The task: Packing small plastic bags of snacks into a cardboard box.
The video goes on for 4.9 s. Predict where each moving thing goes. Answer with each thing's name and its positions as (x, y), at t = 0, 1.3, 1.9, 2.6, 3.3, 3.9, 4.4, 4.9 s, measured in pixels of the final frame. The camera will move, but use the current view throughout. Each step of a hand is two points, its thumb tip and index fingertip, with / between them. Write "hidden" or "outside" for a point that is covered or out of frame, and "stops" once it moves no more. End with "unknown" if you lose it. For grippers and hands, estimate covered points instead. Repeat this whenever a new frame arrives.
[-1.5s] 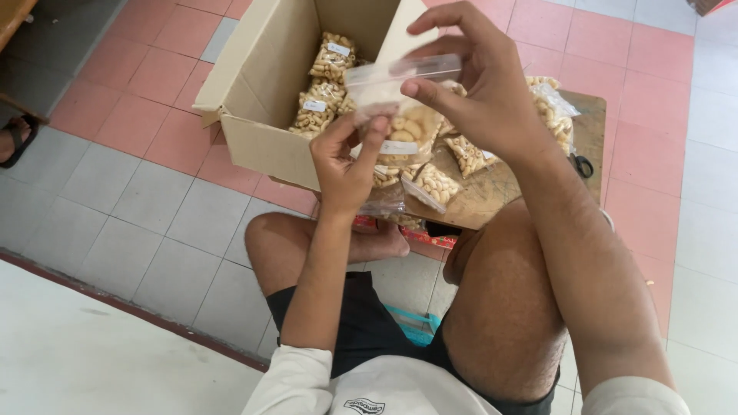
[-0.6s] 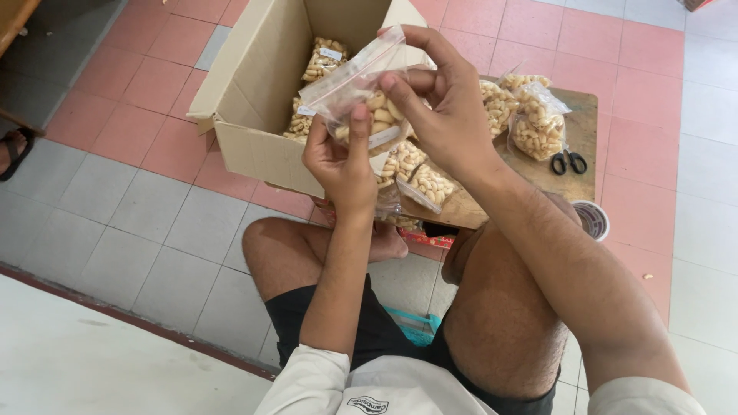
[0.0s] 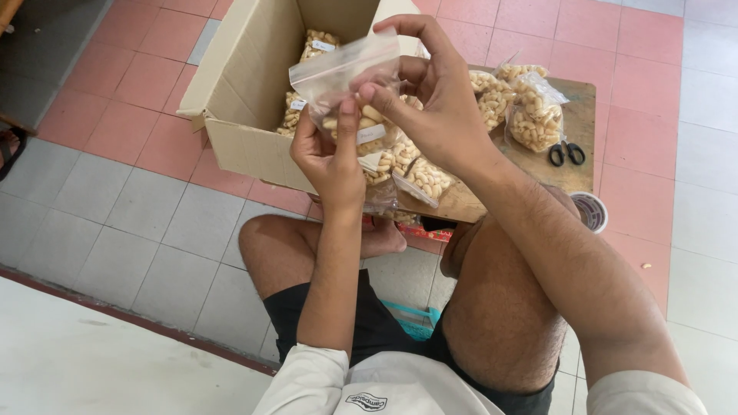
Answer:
small labeled zip bag of snacks: (352, 98) (312, 148) (322, 168) (331, 125) (284, 37) (358, 51) (363, 69) (354, 56)
left hand: (348, 103)/(348, 100) (260, 146)/(219, 130) (323, 213)/(276, 146) (330, 149)/(283, 115) (290, 60)/(265, 13) (360, 54)/(343, 41) (352, 65)/(352, 58) (341, 27)/(330, 34)
right hand: (357, 87)/(378, 39) (322, 189)/(309, 129) (352, 183)/(322, 132) (351, 133)/(342, 81) (423, 106)/(419, 63) (453, 100)/(450, 65) (433, 113)/(427, 78) (424, 208)/(406, 188)

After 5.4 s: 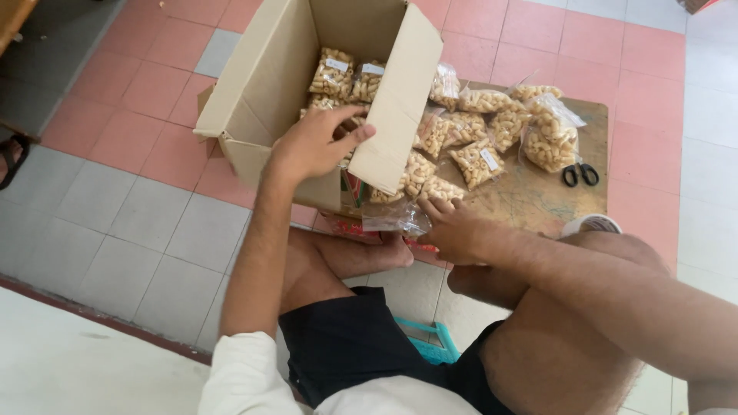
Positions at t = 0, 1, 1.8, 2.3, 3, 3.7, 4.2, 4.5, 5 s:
small labeled zip bag of snacks: (441, 193) (433, 200) (472, 165) (411, 156) (355, 140) (367, 142) (384, 145) (388, 163) (385, 178)
left hand: (369, 123)/(362, 115) (372, 119)/(367, 113) (369, 111)/(367, 109) (394, 153)/(390, 149) (323, 161)/(324, 149) (350, 154)/(350, 145) (356, 151)/(370, 159) (361, 151)/(379, 161) (371, 177)/(347, 144)
right hand: (438, 258)/(419, 239) (440, 257)/(432, 231) (470, 160)/(486, 149) (445, 136)/(435, 126) (392, 194)/(371, 140) (386, 193)/(372, 138) (407, 180)/(394, 141) (407, 187)/(403, 150) (399, 209)/(396, 162)

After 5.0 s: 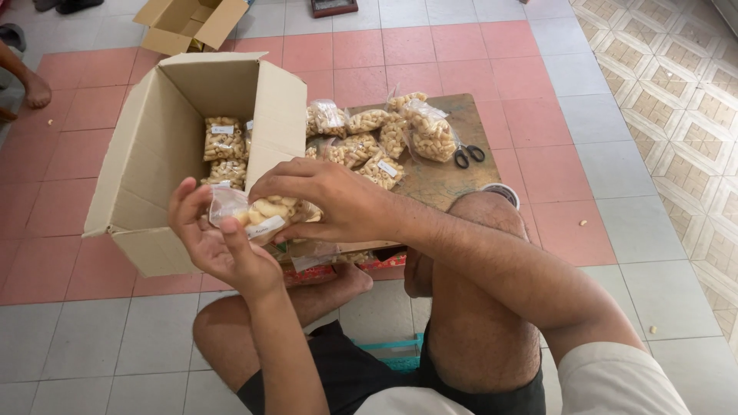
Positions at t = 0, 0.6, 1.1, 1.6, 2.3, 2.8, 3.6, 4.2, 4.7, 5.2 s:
small labeled zip bag of snacks: (263, 214) (269, 188) (268, 184) (271, 183) (274, 181) (274, 181) (270, 180) (261, 182) stops
left hand: (225, 219)/(204, 196) (282, 207)/(227, 183) (282, 202)/(232, 181) (283, 200)/(234, 181) (283, 202)/(237, 181) (284, 200)/(238, 180) (278, 200)/(233, 183) (271, 201)/(223, 182) stops
right hand: (273, 238)/(250, 198) (283, 207)/(259, 164) (288, 197)/(262, 157) (290, 199)/(266, 157) (290, 200)/(269, 156) (292, 199)/(271, 157) (287, 202)/(263, 155) (279, 203)/(251, 151) stops

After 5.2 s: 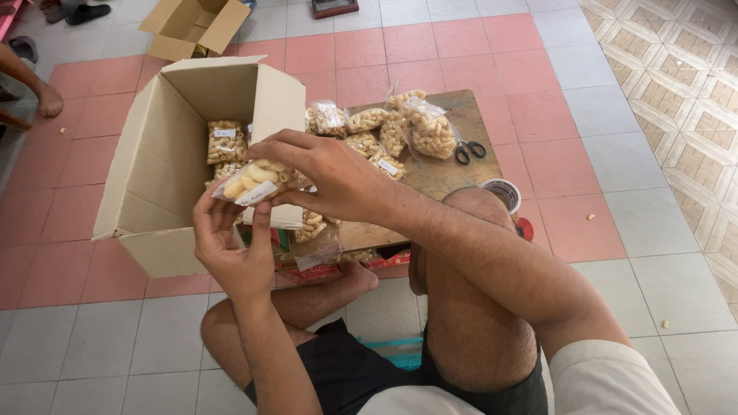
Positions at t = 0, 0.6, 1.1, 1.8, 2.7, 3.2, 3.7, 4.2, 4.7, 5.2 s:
small labeled zip bag of snacks: (256, 182) (255, 179) (160, 145) (252, 166) hidden hidden (239, 169) stops
left hand: (268, 200)/(219, 183) (254, 197)/(215, 181) (153, 154)/(111, 133) (247, 168)/(246, 168) (254, 180)/(261, 175) (242, 167)/(238, 166) (255, 201)/(247, 203) stops
right hand: (274, 199)/(246, 152) (267, 205)/(244, 145) (291, 157)/(274, 114) (309, 145)/(298, 111) (302, 153)/(292, 127) (318, 146)/(309, 122) (344, 134)/(338, 111) (337, 131)/(328, 106) (328, 138)/(324, 115) (328, 144)/(319, 122)

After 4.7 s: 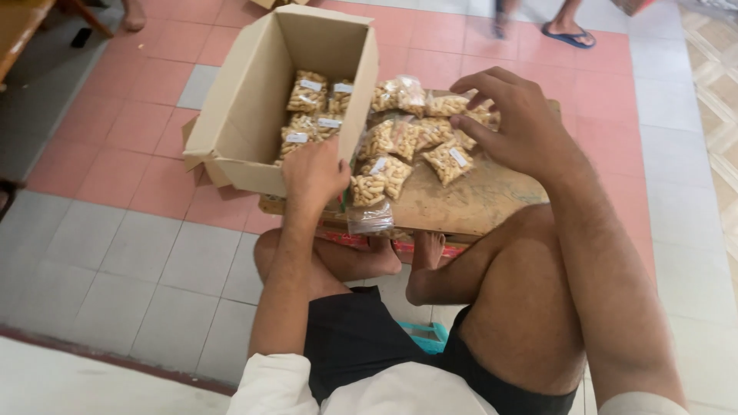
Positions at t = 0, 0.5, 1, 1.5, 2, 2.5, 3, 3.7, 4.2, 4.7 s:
small labeled zip bag of snacks: (449, 161) (449, 161) (449, 161) (449, 161) (449, 161) (443, 159) (446, 170) (402, 92) (396, 114) (390, 119)
right hand: (452, 120)/(454, 97) (453, 125)/(449, 102) (454, 125)/(452, 99) (440, 129)/(439, 106) (460, 121)/(452, 111) (435, 180)/(440, 146) (433, 181)/(453, 150) (385, 128)/(397, 66) (382, 140)/(386, 84) (377, 150)/(378, 90)

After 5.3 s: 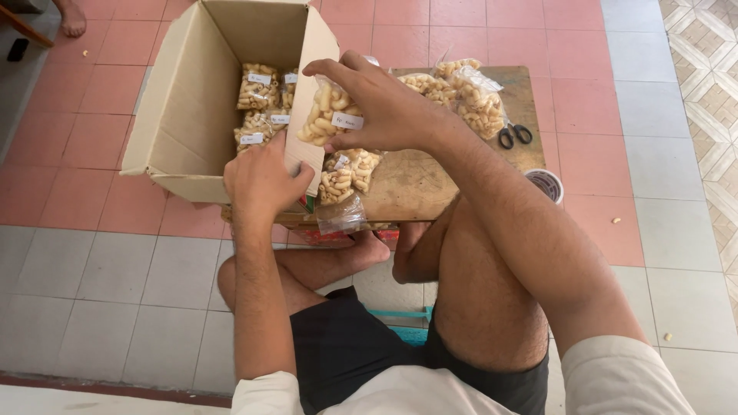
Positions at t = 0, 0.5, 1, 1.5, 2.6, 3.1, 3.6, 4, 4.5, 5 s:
small labeled zip bag of snacks: (332, 113) (333, 115) (334, 117) (333, 125) (216, 103) (191, 79) (143, 69) (156, 77) (164, 66) (233, 98)
large open cardboard box: (233, 104) (233, 104) (234, 102) (215, 120) stops
left hand: (304, 164)/(286, 153) (305, 163)/(287, 150) (294, 164)/(287, 148) (293, 148)/(281, 101) (212, 100)/(224, 94) (177, 75)/(188, 72) (120, 57)/(137, 68) (114, 61)/(85, 58) (177, 95)/(146, 53) (224, 104)/(207, 85)
right hand: (328, 149)/(307, 75) (329, 153)/(308, 75) (329, 154)/(307, 82) (333, 161)/(304, 75) (233, 97)/(218, 42) (244, 53)/(223, 28) (167, 111)/(163, 41) (182, 113)/(179, 56) (184, 101)/(185, 47) (225, 65)/(213, 28)

